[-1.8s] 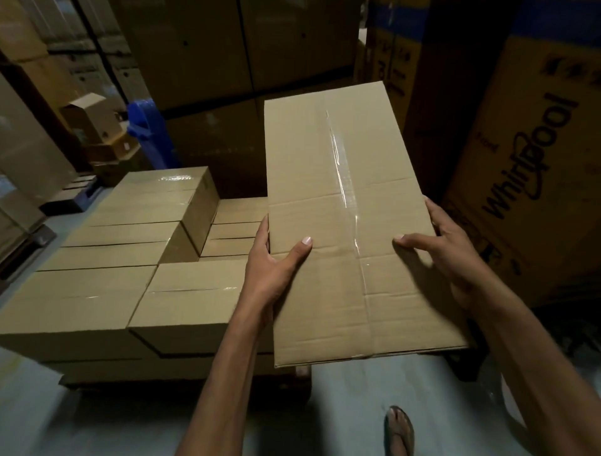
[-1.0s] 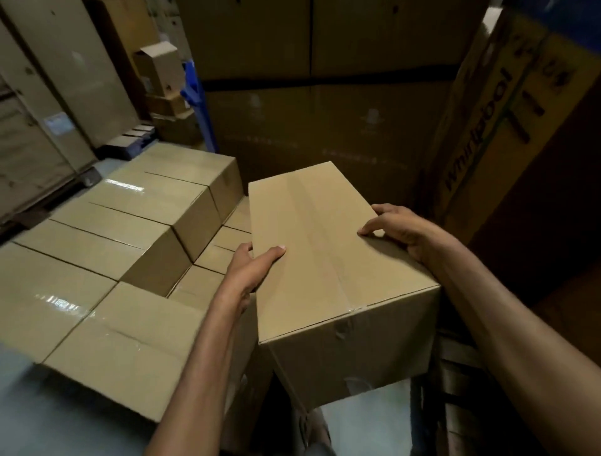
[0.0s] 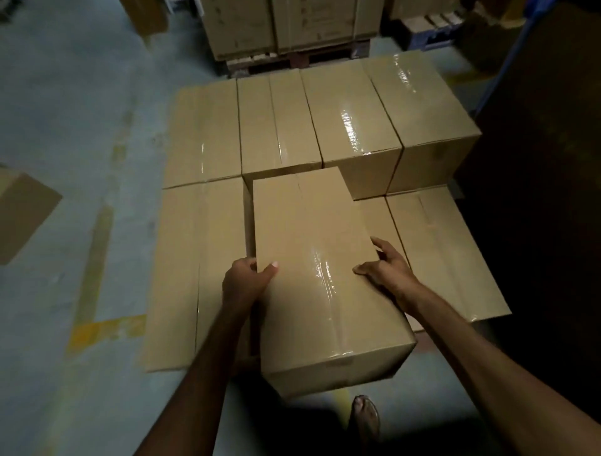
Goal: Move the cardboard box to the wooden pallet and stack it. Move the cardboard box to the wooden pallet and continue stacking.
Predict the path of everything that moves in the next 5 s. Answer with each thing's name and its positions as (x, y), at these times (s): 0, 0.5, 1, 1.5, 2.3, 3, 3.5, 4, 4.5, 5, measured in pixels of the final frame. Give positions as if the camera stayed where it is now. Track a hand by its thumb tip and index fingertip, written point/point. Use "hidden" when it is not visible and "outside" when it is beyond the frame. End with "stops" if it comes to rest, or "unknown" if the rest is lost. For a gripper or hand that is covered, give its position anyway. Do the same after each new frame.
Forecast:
taped brown cardboard box: (324, 277) (305, 254) (294, 245) (289, 251) (293, 253) (292, 254) (296, 261) (296, 261) (296, 261) hidden
left hand: (276, 261)/(261, 264) (266, 262)/(253, 264) (262, 272)/(254, 257) (259, 361)/(257, 309) (262, 362)/(258, 316) (262, 364)/(253, 317) (246, 343)/(233, 311) outside outside outside
right hand: (356, 271)/(366, 239) (339, 269)/(347, 239) (329, 271)/(342, 243) (334, 346)/(314, 298) (324, 333)/(321, 298) (316, 298)/(335, 269) (310, 322)/(309, 294) outside/(181, 455) outside outside

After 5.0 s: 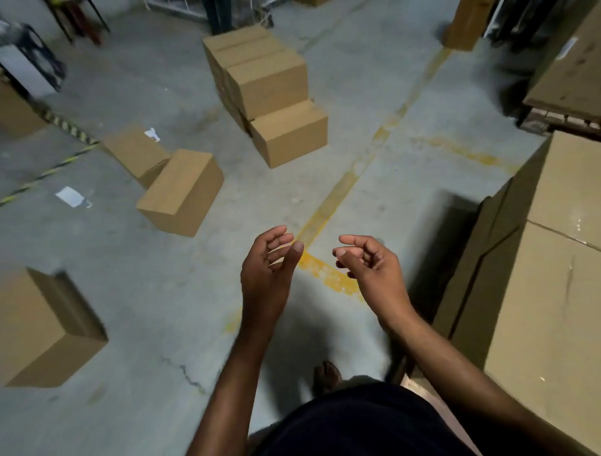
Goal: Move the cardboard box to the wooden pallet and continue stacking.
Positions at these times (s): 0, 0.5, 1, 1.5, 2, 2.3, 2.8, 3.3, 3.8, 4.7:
taped brown cardboard box: (268, 83) (268, 83) (268, 83) (268, 83) (268, 83) (268, 83) (271, 82) (278, 85) stops
left hand: (298, 243)/(285, 229) (214, 133)/(212, 129) (185, 75)/(184, 68) (200, 26)/(200, 25) (210, 23)/(213, 27) (216, 37)/(218, 37) (233, 60)/(231, 60) (236, 62)/(238, 63) (251, 73)/(252, 72) (269, 40)/(265, 52)
right hand: (341, 253)/(340, 243) (258, 141)/(259, 136) (217, 74)/(218, 73) (239, 25)/(235, 34) (250, 29)/(246, 37) (252, 42)/(249, 51) (251, 72)/(258, 85) (259, 81)/(268, 86) (269, 61)/(276, 83) (283, 54)/(286, 59)

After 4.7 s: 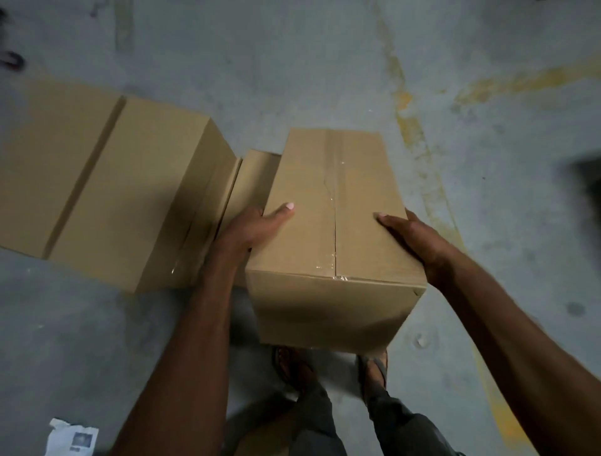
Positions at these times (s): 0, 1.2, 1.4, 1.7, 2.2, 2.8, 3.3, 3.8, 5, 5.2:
taped brown cardboard box: (333, 230) outside outside hidden hidden hidden hidden hidden hidden hidden

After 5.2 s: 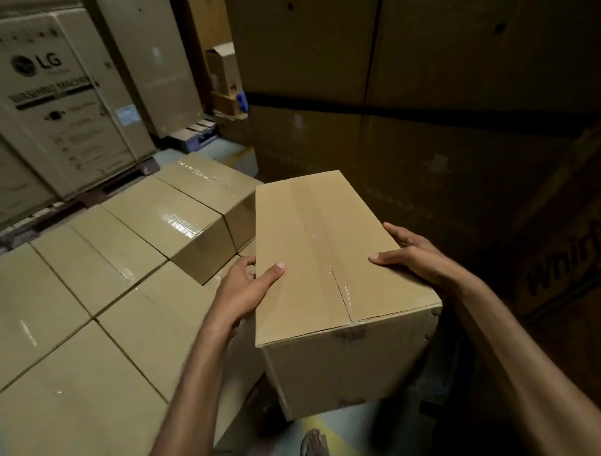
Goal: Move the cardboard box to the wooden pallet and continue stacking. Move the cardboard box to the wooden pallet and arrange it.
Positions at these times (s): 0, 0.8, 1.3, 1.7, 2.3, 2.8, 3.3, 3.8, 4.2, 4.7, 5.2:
taped brown cardboard box: (338, 282) (281, 253) (259, 270) (252, 277) (245, 269) (244, 269) (249, 273) (247, 272) (255, 274) stops
left hand: (284, 263)/(266, 258) (274, 267)/(250, 265) (259, 288)/(240, 286) (259, 301)/(232, 306) (294, 331)/(258, 322) (281, 349)/(261, 322) (288, 335)/(257, 325) (268, 320)/(244, 319) (251, 339)/(231, 336) outside outside
right hand: (372, 259)/(381, 224) (314, 228)/(298, 213) (294, 256)/(279, 239) (292, 266)/(275, 249) (321, 296)/(294, 263) (326, 290)/(294, 263) (314, 291)/(289, 263) (294, 284)/(283, 260) (288, 290)/(276, 284) (249, 445)/(230, 443) outside

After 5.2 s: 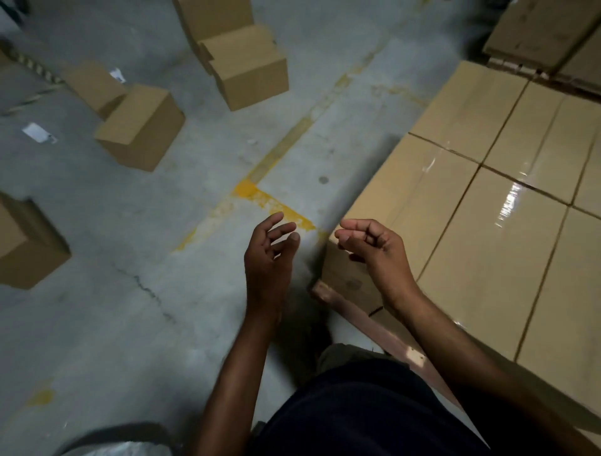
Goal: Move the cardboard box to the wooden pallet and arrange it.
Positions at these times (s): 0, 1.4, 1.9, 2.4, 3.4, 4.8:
taped brown cardboard box: (141, 127) (141, 127) (141, 127) (141, 127) (141, 127) (108, 97)
left hand: (291, 232)/(279, 212) (99, 22)/(94, 13) (38, 15)/(30, 7) outside (35, 67)/(39, 64) (82, 60)/(90, 64)
right hand: (341, 235)/(337, 224) (149, 21)/(151, 22) (90, 11)/(87, 10) (12, 10)/(12, 11) (59, 75)/(60, 74) (89, 72)/(102, 76)

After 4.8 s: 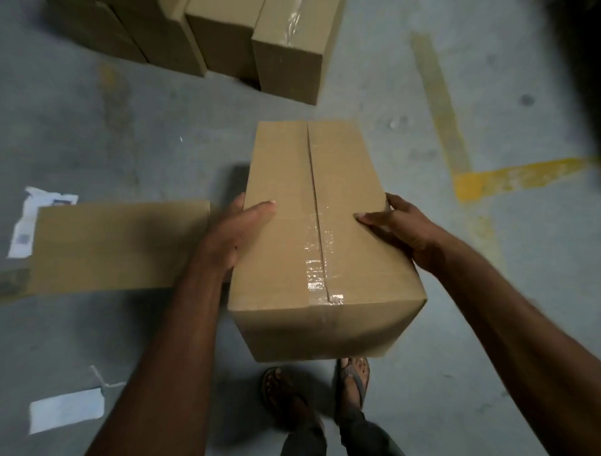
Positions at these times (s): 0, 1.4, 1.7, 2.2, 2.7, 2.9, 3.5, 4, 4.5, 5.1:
taped brown cardboard box: (321, 230) hidden hidden hidden outside outside hidden hidden hidden outside

